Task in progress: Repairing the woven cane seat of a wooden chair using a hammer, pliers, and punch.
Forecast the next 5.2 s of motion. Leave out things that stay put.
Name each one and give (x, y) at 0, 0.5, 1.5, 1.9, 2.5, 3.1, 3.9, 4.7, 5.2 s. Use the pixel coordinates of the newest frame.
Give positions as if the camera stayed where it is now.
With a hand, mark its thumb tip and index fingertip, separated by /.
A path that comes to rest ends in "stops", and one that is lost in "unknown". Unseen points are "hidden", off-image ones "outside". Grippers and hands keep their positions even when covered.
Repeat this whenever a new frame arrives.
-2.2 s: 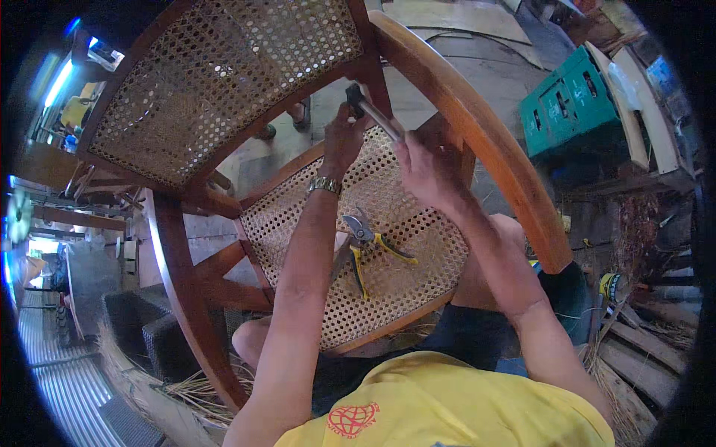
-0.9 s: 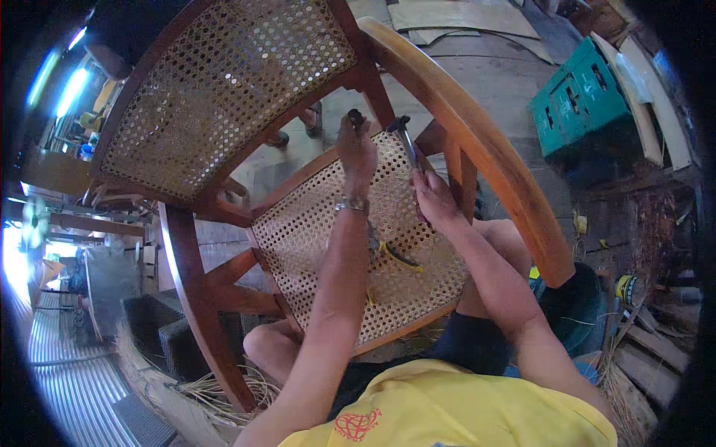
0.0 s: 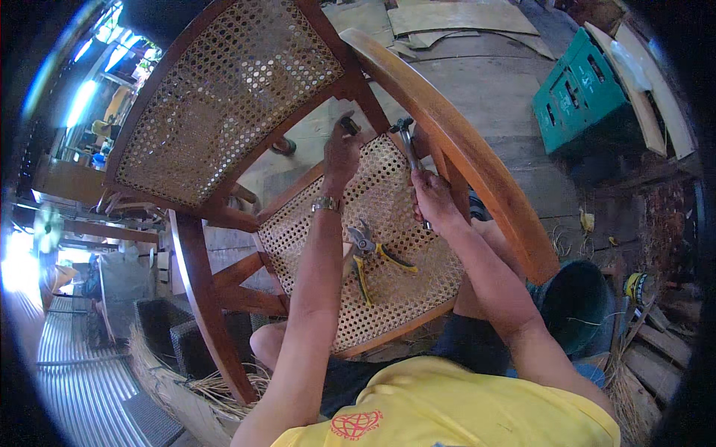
metal-shafted hammer: (413, 162) (414, 163) (409, 157) (379, 116) (373, 125) (396, 179) (378, 200) (389, 198) (383, 201)
wooden armchair with woven cane: (349, 212) (349, 212) (349, 212) (349, 212) (349, 212) (349, 212) (317, 215) (325, 226) (329, 210)
left hand: (358, 133)/(351, 122) (361, 126)/(348, 120) (365, 127)/(356, 119) (368, 131)/(361, 123) (370, 128)/(363, 121) (335, 135)/(331, 126) (231, 11)/(216, 5) (234, 7)/(207, 1) (234, 3)/outside
right hand: (411, 170)/(411, 184) (413, 168)/(413, 182) (409, 178)/(418, 180) (386, 156)/(396, 160) (386, 157)/(396, 146) (409, 198)/(420, 200) (390, 219)/(400, 213) (396, 220)/(406, 215) (396, 225)/(403, 216)

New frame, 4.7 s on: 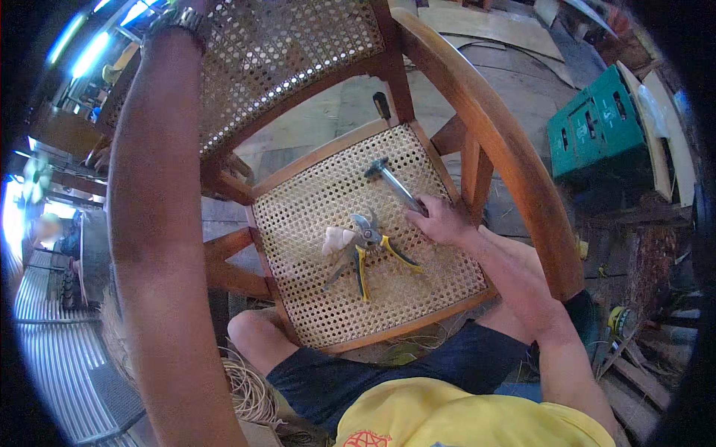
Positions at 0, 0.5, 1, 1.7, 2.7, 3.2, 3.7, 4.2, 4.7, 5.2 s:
metal-shafted hammer: (402, 191) (394, 193) (397, 193) (407, 214) (407, 214) (407, 214) (407, 214) (407, 214) (407, 214) (398, 204)
wooden armchair with woven cane: (341, 207) (350, 191) (359, 208) stops
small bunch of cane strands: hidden hidden hidden (556, 422) (549, 414) (559, 418) (518, 421) (554, 396) hidden hidden
left hand: outside outside (381, 148)/(371, 128) (376, 208)/(352, 183) (327, 220)/(317, 202) (326, 223)/(317, 204) (325, 229)/(316, 211) (319, 245)/(307, 227) (333, 243)/(318, 227) (383, 111)/(372, 96)
right hand: (406, 215)/(416, 212) (405, 220)/(412, 212) (430, 264)/(438, 258) (535, 369)/(534, 365) (565, 407)/(564, 403) (578, 426)/(579, 425) (521, 422)/(516, 427) (569, 332)/(583, 319) (496, 284)/(504, 268) (424, 246)/(433, 233)

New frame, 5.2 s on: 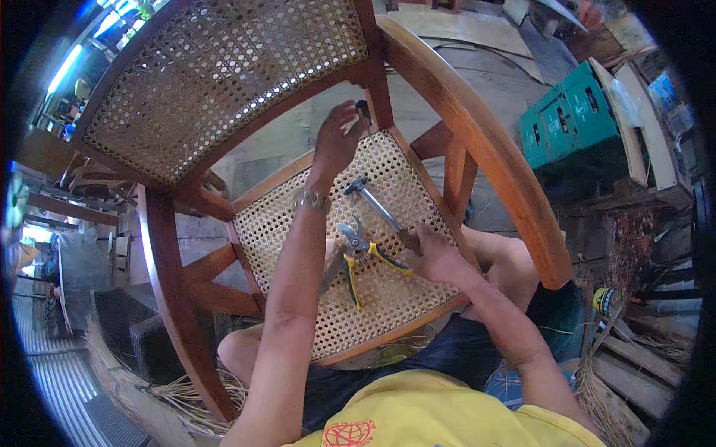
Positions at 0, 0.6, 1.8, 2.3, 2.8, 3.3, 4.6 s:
metal-shafted hammer: (383, 211) (416, 142) (515, 71) (330, 102) (336, 68) (334, 65) (416, 151)
left hand: (364, 119)/(352, 104) (374, 120)/(372, 110) (380, 117)/(374, 117) (372, 105)/(380, 100) (378, 119)/(365, 107) (367, 113)/(357, 106) (383, 123)/(376, 107)
right hand: (410, 251)/(418, 237) (426, 189)/(426, 186) (518, 153)/(514, 136) (372, 126)/(385, 107) (374, 98)/(390, 87) (374, 96)/(391, 87) (455, 223)/(464, 172)

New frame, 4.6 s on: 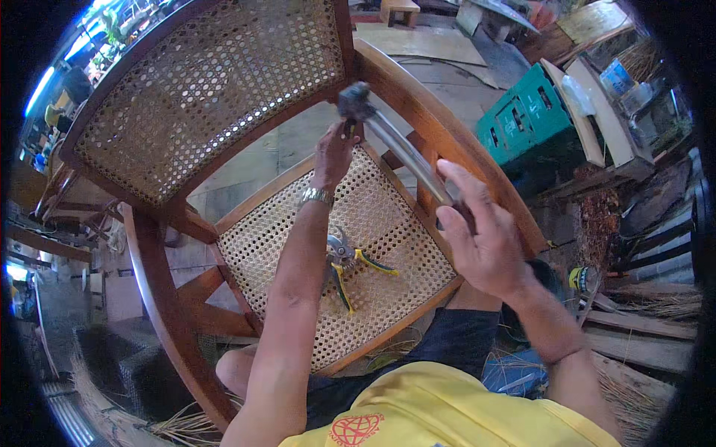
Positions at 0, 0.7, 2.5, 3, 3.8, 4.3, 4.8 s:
metal-shafted hammer: (406, 153) (376, 144) (409, 202) (405, 202) (389, 136) (416, 179) (399, 245)
black-handled punch: (349, 129) (351, 129) (330, 122) (347, 129) (353, 129) (350, 128) (341, 122)
left hand: (356, 139)/(349, 124) (358, 138)/(351, 128) (346, 127)/(334, 124) (360, 137)/(352, 131) (362, 137)/(355, 132) (358, 139)/(356, 126) (359, 121)/(341, 118)
right hand: (441, 210)/(444, 167) (400, 178)/(397, 153) (417, 227)/(421, 231) (414, 227)/(419, 231) (405, 170)/(410, 153) (425, 214)/(426, 209) (416, 269)/(421, 264)

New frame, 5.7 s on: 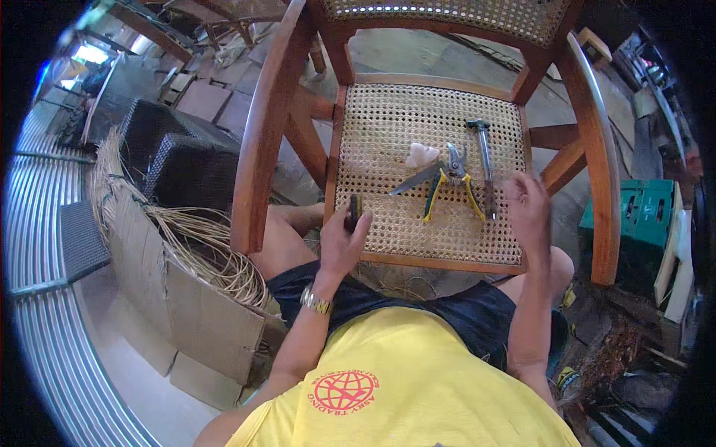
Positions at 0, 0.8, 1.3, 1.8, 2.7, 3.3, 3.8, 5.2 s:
black-handled punch: (354, 212) (369, 157) stops
yellow-handled cutting pliers: (453, 179) (453, 179) (453, 179) (453, 179) (453, 179) (445, 199) (427, 207) (514, 394)
wooden armchair with woven cane: (431, 145) (431, 145) (429, 155) (426, 174) (432, 182) (460, 87) stops
left hand: (366, 212)/(356, 209) (325, 223)/(299, 211) (316, 157)/(298, 153) (324, 146)/(310, 144) (402, 191)/(376, 159) (437, 210)/(442, 182) (420, 214)/(422, 192) (498, 123)/(486, 85)
right hand: (511, 184)/(518, 175) (584, 239)/(581, 234) (568, 185)/(555, 173) (566, 187)/(554, 178) (567, 202)/(552, 192) (550, 223)/(548, 233) (477, 219)/(488, 213) (515, 389)/(508, 385)

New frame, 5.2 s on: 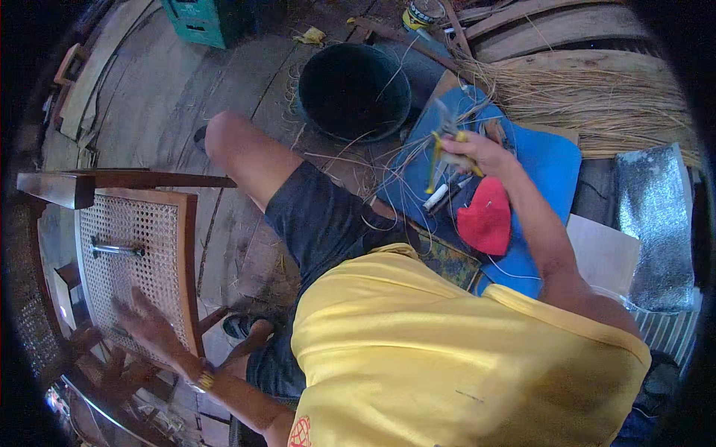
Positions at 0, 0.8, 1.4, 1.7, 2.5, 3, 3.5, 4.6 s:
metal-shafted hammer: (117, 249) (117, 249) (110, 253) (108, 238) (329, 164) (438, 148) (462, 161) (469, 167)
black-handled punch: (221, 347) (221, 347) (123, 321) (148, 296) (326, 163) (421, 155) (456, 189) hidden
yellow-handled cutting pliers: (451, 145) (467, 180) stops
bare knife blade: (233, 319) (233, 319) (233, 319) (151, 297) (320, 140) hidden hidden hidden
left hand: (139, 288)/(115, 297) (153, 319)/(141, 333) (128, 318)/(123, 326) (151, 294)/(153, 305) (336, 180)/(320, 170) (392, 208)/(374, 171) (189, 295)/(186, 281) (148, 422)/(147, 428)
right hand: (443, 147)/(438, 152) (432, 127)/(436, 120) (133, 252)/(122, 225) (126, 233)/(129, 218) (321, 159)/(303, 159) (419, 144)/(419, 151) (463, 161)/(470, 160) (335, 138)/(335, 125)

